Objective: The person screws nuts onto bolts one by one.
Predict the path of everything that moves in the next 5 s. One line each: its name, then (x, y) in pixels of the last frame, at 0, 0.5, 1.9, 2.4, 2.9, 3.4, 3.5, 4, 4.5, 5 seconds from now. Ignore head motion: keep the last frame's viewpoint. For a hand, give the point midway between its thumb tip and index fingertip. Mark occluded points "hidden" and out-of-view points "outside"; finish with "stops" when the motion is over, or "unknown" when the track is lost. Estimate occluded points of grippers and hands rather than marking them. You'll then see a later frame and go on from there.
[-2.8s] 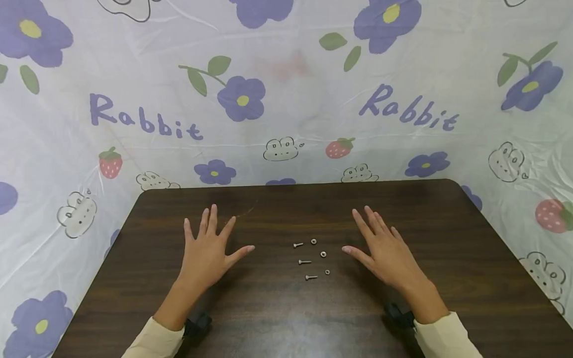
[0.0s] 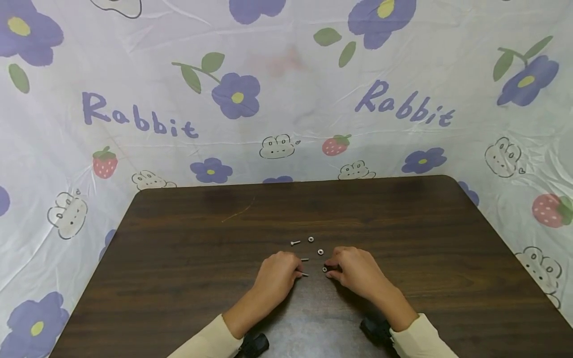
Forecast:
silver bolt: (304, 274) (304, 263) (284, 216) (279, 213) (278, 211) (281, 213) (283, 214) (288, 219) stops
small silver nut: (325, 268) (324, 269) hidden (322, 254) (317, 226) (304, 217) (302, 218) (300, 220) stops
left hand: (305, 266) (306, 257) (285, 212) (279, 208) (277, 207) (280, 208) (280, 209) (287, 215) stops
right hand: (326, 263) (324, 262) (328, 264) (323, 249) (319, 224) (306, 216) (304, 215) stops

